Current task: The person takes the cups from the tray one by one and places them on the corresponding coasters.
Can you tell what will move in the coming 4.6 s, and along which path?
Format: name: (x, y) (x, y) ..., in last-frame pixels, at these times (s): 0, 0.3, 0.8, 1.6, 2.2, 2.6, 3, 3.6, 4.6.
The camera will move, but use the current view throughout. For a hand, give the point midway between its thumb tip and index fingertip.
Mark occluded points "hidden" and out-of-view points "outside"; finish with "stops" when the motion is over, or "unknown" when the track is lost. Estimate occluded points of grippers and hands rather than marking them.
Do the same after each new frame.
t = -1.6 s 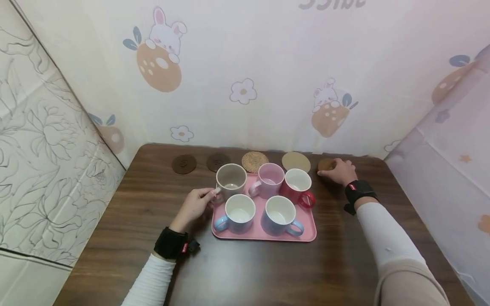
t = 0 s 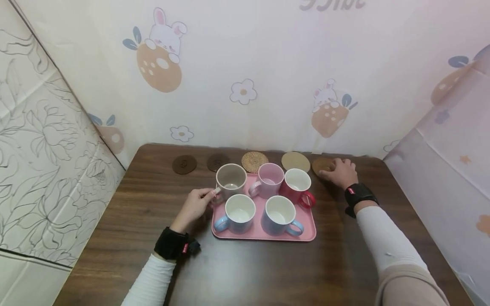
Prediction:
beige mug: (231, 181) (231, 181) (231, 181) (231, 181) (231, 181) (231, 181) (233, 181) (227, 174) (180, 150)
left hand: (223, 194) (224, 193) (223, 193) (223, 193) (223, 193) (225, 193) (226, 197) (218, 188) (176, 162)
right hand: (335, 167) (334, 169) (330, 174) (318, 194) stops

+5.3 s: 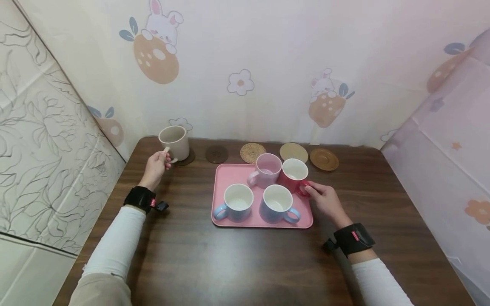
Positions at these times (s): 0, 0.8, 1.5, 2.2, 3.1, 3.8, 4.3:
left hand: (173, 154) (171, 153) (206, 170) (232, 201) (229, 209) (230, 214) (231, 213)

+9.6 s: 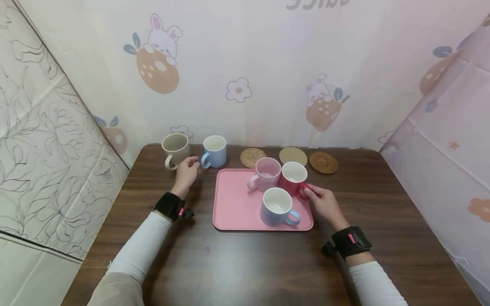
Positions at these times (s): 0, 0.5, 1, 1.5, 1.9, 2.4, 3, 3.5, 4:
pink mug: (267, 173) (267, 173) (267, 173) (267, 173) (267, 173) (267, 173) (268, 173) (266, 173) (259, 159)
left hand: (204, 160) (220, 164) (243, 171) (263, 175) (264, 180) (263, 180) (263, 181) (261, 181) (255, 168)

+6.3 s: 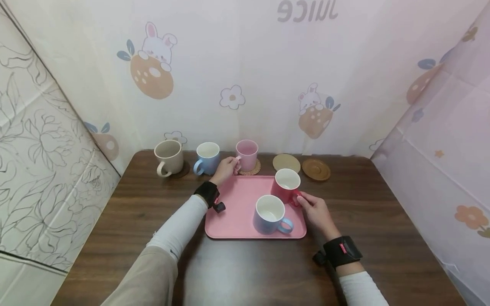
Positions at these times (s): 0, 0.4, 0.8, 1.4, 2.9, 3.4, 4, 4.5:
left hand: (245, 162) (245, 160) (237, 164) (224, 179) (217, 198) stops
right hand: (305, 195) (306, 195) (306, 194) (306, 193) (306, 193) (305, 195) (307, 196) (310, 186)

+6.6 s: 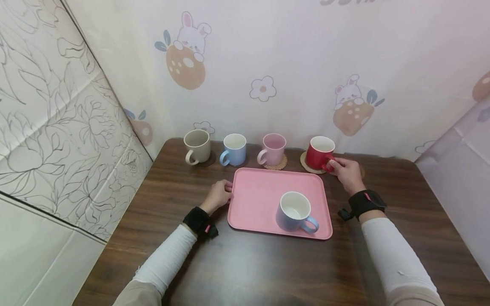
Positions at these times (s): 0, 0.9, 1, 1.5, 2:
right hand: (339, 159) (350, 157) (353, 157) (349, 172) (320, 217)

